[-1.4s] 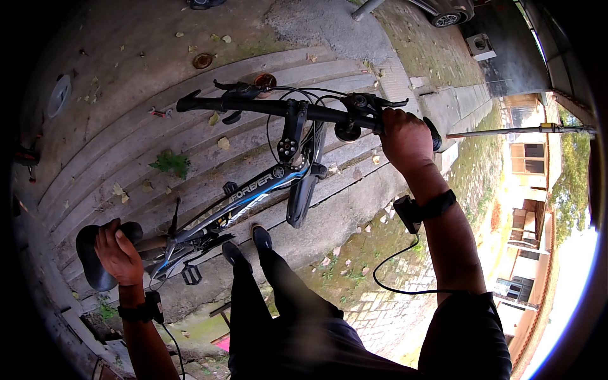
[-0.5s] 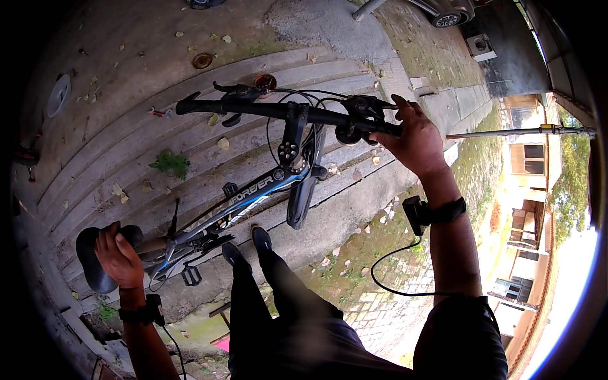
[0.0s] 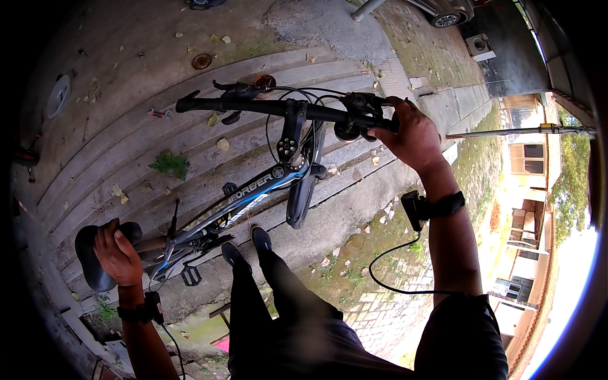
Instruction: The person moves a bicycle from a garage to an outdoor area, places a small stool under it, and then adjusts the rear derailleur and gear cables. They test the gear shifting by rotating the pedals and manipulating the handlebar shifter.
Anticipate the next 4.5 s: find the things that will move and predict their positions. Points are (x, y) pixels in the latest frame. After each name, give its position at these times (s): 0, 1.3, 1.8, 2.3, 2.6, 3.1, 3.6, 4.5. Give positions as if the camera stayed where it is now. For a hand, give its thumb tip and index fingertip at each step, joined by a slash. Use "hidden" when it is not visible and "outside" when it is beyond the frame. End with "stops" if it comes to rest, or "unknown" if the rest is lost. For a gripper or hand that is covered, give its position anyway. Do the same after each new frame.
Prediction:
right hand: (372, 131)/(392, 108) (373, 131)/(392, 110) (374, 131)/(392, 114) (374, 131)/(390, 95) (373, 131)/(388, 98) (372, 131)/(390, 107) stops

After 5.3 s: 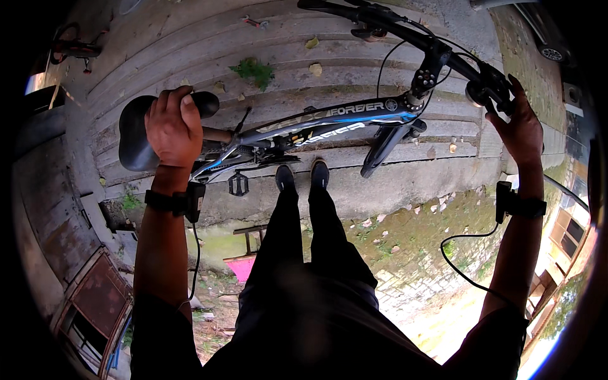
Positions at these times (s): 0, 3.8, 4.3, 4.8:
black and blue Forever mountain bike: (318, 126) (311, 117) stops
left hand: (186, 98)/(189, 88) (199, 63)/(196, 59) (199, 67)/(197, 63) (198, 76)/(198, 70)

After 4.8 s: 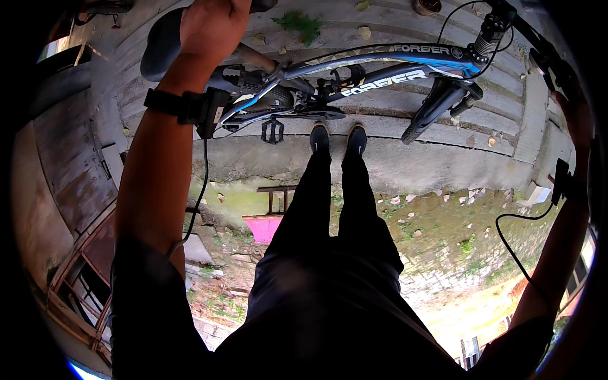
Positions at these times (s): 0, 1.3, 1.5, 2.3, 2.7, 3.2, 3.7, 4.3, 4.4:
black and blue Forever mountain bike: (361, 74) (364, 79) (361, 78) (339, 79) (330, 79) stops
left hand: outside (227, 13)/(232, 6) (229, 13)/(226, 6) (226, 228)/(221, 223) (218, 239)/(215, 234) (173, 229)/(171, 226) (167, 224)/(163, 221) (165, 214)/(162, 210) (165, 211)/(161, 206)

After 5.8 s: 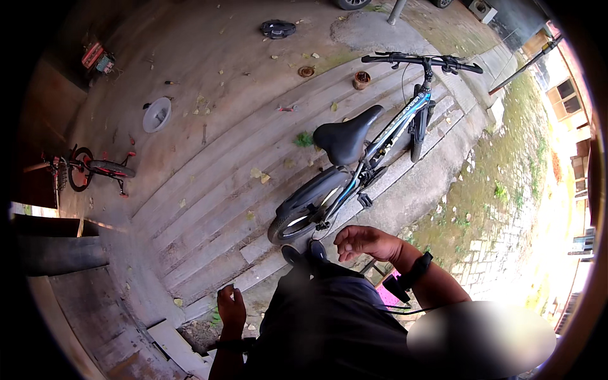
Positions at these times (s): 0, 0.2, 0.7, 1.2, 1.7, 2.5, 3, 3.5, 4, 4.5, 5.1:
black and blue Forever mountain bike: (377, 154) (377, 154) (377, 154) (377, 154) (377, 154) (388, 141) (385, 141) (384, 134) (364, 128) (355, 127) (361, 120)
left hand: (236, 292)/(231, 288) (220, 289)/(216, 285) (165, 259)/(163, 255) (156, 173)/(156, 168) (183, 101)/(182, 100) (343, 36)/(345, 35) (433, 61)/(434, 63) (462, 120)/(460, 120) (422, 112)/(420, 108) (463, 112)/(461, 110) (433, 114)/(428, 108)
right hand: (347, 249)/(337, 244) (336, 236)/(329, 235) (298, 216)/(297, 218) (323, 199)/(320, 202) (362, 177)/(356, 184) (350, 183)/(342, 180) (345, 184)/(337, 186) (380, 199)/(371, 201) (363, 176)/(355, 177) (356, 176)/(346, 176) (355, 174)/(349, 172)

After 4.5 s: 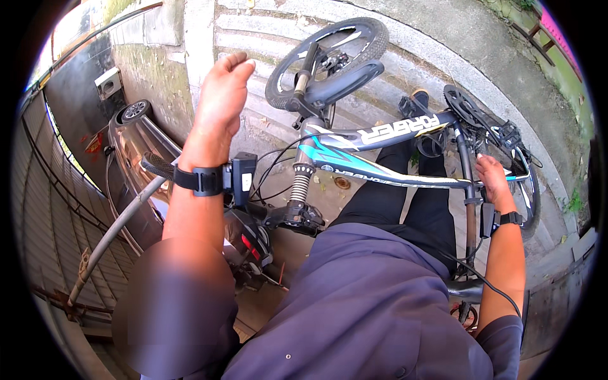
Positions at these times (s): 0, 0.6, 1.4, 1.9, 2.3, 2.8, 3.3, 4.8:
black and blue Forever mountain bike: (399, 150) (390, 155) (389, 159) (390, 163) (397, 159) (400, 154) (413, 128) (437, 90)
left hand: (253, 59)/(247, 53) (304, 77)/(299, 85) (301, 89)/(288, 91) (306, 68)/(301, 73) (306, 69)/(303, 72) (307, 65)/(304, 65) (289, 32)/(283, 33) (199, 48)/(208, 21)
right hand: (478, 156)/(475, 157) (471, 151)/(470, 156) (456, 164)/(463, 172) (455, 167)/(460, 173) (453, 166)/(454, 178) (457, 171)/(457, 182) (470, 164)/(473, 168) (491, 150)/(489, 151)

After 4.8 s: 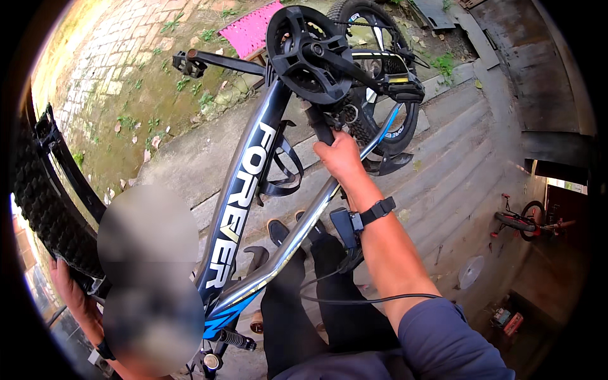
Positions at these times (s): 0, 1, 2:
black and blue Forever mountain bike: (266, 180) (260, 191) (259, 170)
left hand: (61, 250)/(62, 232) (52, 251)/(45, 235) (56, 265)/(46, 242)
right hand: (318, 145)/(324, 148) (325, 140)/(331, 132) (326, 151)/(334, 141)

